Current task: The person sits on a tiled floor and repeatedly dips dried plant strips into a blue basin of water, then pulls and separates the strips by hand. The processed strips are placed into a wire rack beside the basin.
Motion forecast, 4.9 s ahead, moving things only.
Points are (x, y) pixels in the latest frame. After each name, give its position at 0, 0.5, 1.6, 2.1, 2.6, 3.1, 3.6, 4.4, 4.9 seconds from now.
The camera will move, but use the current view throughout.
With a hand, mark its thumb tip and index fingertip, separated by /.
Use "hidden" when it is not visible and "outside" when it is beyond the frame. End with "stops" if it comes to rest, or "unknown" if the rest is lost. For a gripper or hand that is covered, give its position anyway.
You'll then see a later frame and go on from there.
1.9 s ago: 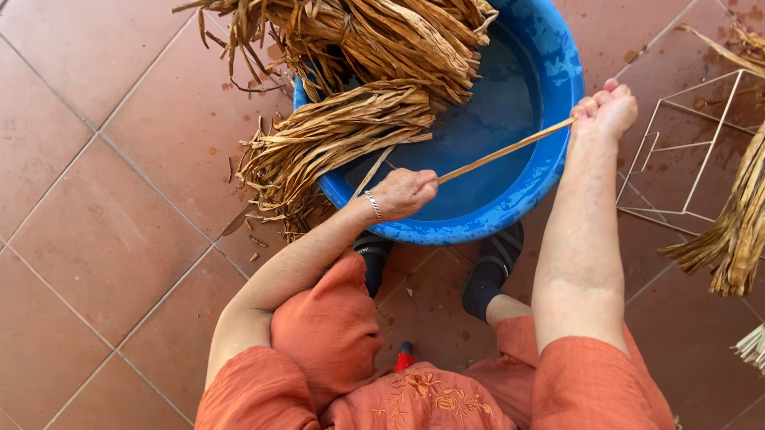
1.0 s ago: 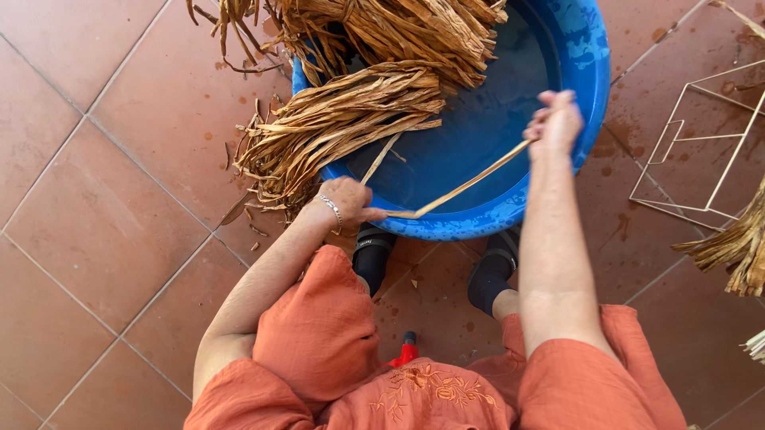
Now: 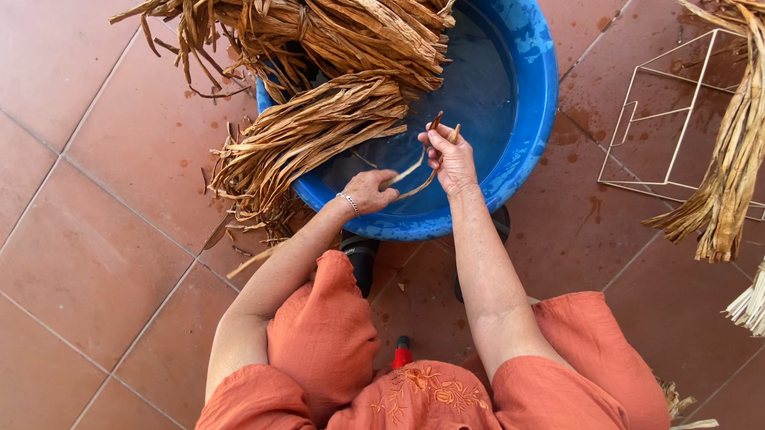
bunch of long dried plant strips: (421, 185) (417, 173) (480, 139) (448, 166) (441, 156) (456, 146) (492, 127) (581, 108) (513, 127)
left hand: (399, 190)/(398, 171) (426, 128)/(428, 128) (375, 178)/(371, 165) (372, 103)/(371, 97) (427, 144)/(421, 139) (451, 122)/(449, 123) (464, 147)/(456, 152) (419, 172)/(414, 172) (384, 105)/(385, 97)
right hand: (428, 125)/(426, 120) (435, 102)/(414, 108) (608, 48)/(594, 55) (448, 125)/(450, 123) (469, 95)/(457, 88) (464, 96)/(453, 90) (566, 51)/(550, 54) outside (442, 124)/(436, 127)

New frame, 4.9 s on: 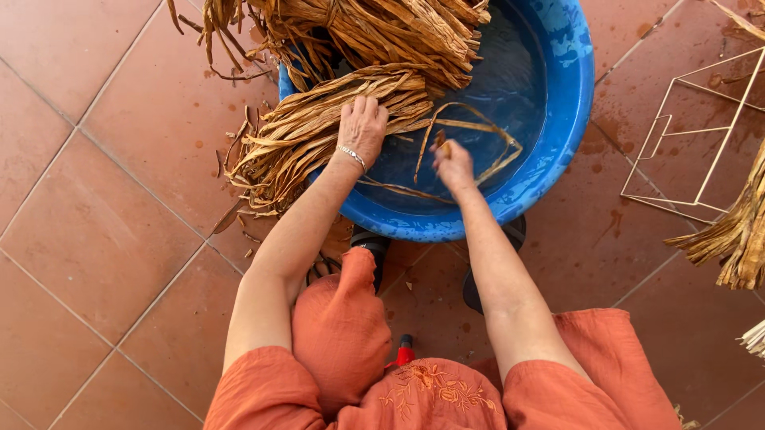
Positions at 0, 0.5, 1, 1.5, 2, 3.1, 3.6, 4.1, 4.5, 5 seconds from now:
bunch of long dried plant strips: (500, 149) (439, 168) (457, 163) (488, 149) (534, 151) (457, 172) (443, 178) (504, 144) (547, 141) (483, 154)
left hand: (379, 121)/(381, 113) (414, 137)/(408, 138) (452, 141)/(442, 125) (474, 156)/(465, 156) (414, 186)/(411, 183) (436, 173)/(433, 161) (447, 143)/(448, 154) (443, 178)/(441, 186) (418, 184)/(416, 187) (376, 189)/(374, 182)
right hand: (433, 142)/(427, 144) (450, 115)/(439, 115) (468, 119)/(455, 117) (527, 109)/(514, 111) (703, 94)/(686, 96) (470, 118)/(466, 115) (459, 117)/(442, 123) (602, 92)/(588, 90) (719, 109)/(703, 97) (548, 81)/(535, 89)

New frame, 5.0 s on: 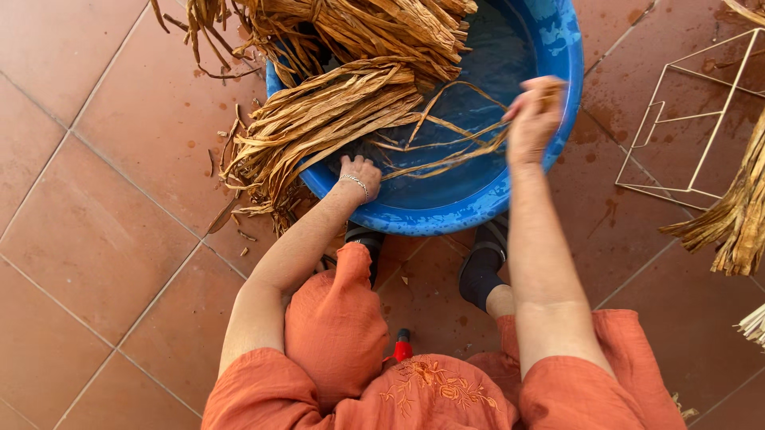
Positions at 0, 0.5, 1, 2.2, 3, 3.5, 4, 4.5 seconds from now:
bunch of long dried plant strips: (478, 146) (488, 148) (445, 162) (546, 129) (489, 164) (450, 161) (454, 159) (486, 142)
left hand: (374, 183)/(371, 177) (381, 131)/(379, 127) (437, 135)/(438, 142) (404, 171)/(402, 175) (366, 95)/(367, 87) (415, 142)/(411, 141) (459, 122)/(455, 128) (468, 145)/(461, 144)
right hand: (541, 72)/(528, 80) (427, 133)/(424, 140) (446, 115)/(438, 114) (759, 90)/(742, 80) (420, 183)/(419, 157) (457, 99)/(452, 98) (466, 103)/(452, 105) (549, 76)/(533, 79)

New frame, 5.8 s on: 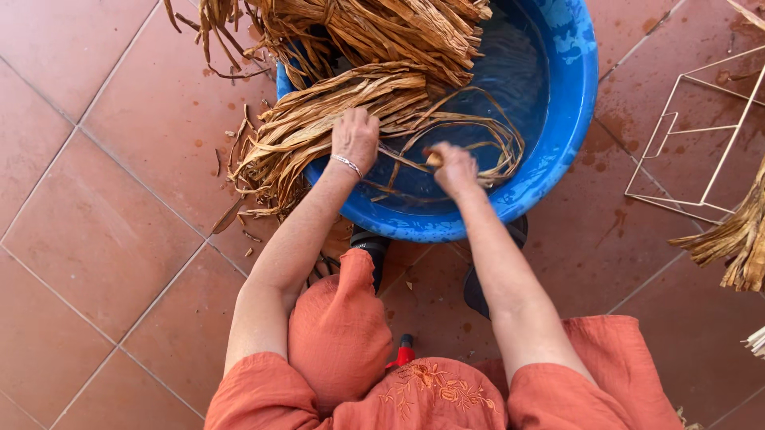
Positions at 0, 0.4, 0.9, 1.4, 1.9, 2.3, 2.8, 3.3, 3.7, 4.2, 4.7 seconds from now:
bunch of long dried plant strips: (504, 155) (500, 157) (452, 159) (446, 156) (463, 141) (490, 127) (512, 129) (549, 130) (554, 131) (506, 146) (482, 158)
left hand: (373, 132)/(373, 128) (380, 120)/(375, 120) (413, 155)/(409, 152) (438, 128)/(441, 128) (453, 136)/(445, 140) (465, 138)/(461, 143) (469, 156)/(465, 160) (428, 188)/(425, 191) (391, 176)/(387, 175) (384, 193)/(399, 170) (426, 138)/(428, 123)
right hand: (438, 159)/(424, 146) (441, 124)/(437, 129) (464, 109)/(457, 101) (449, 111)/(435, 107) (491, 91)/(479, 95) (546, 60)/(532, 63) (607, 64)/(595, 61) (705, 95)/(696, 87) outside/(744, 76) (431, 124)/(444, 115) (453, 102)/(456, 99)

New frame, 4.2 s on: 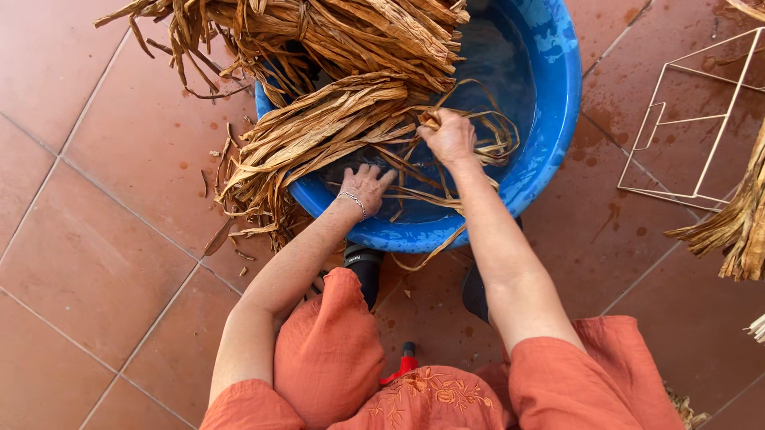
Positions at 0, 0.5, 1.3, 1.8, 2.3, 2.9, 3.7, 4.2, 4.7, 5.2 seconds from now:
bunch of long dried plant strips: (493, 143) (470, 158) (501, 112) (531, 79) (545, 80) (502, 150) (489, 153) (516, 123) (540, 115) (531, 115)
left hand: (376, 198)/(389, 174) (412, 141)/(414, 126) (475, 20)/(478, 40) (442, 134)/(442, 144) (408, 167)/(407, 170) (387, 125)/(388, 118) (460, 106)/(468, 104) (486, 119)/(489, 137) (453, 158)/(455, 173) (385, 177)/(387, 170)
right hand: (417, 127)/(429, 117) (436, 105)/(439, 101) outside unknown

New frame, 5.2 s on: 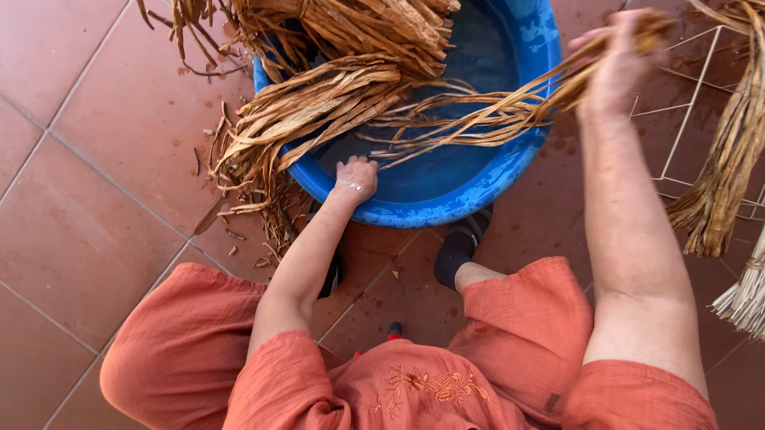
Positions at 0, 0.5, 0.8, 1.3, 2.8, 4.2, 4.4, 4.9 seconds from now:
bunch of long dried plant strips: (514, 110) (498, 132) (500, 120) (473, 141) (535, 109) (467, 139) (477, 154) (464, 157)
left hand: (375, 168)/(377, 162) (361, 124)/(361, 118) (367, 118)/(366, 114) (439, 115)/(448, 113) (446, 161)/(447, 175) (362, 148)/(360, 143) (356, 127)/(355, 120) (368, 127)/(374, 123)
right hand: (633, 10)/(620, 20) (538, 43)/(538, 49) (534, 54)/(546, 37) (464, 80)/(458, 78) (672, 13)/(659, 14) (478, 90)/(474, 91) (471, 95)/(467, 103) (446, 94)/(441, 96)

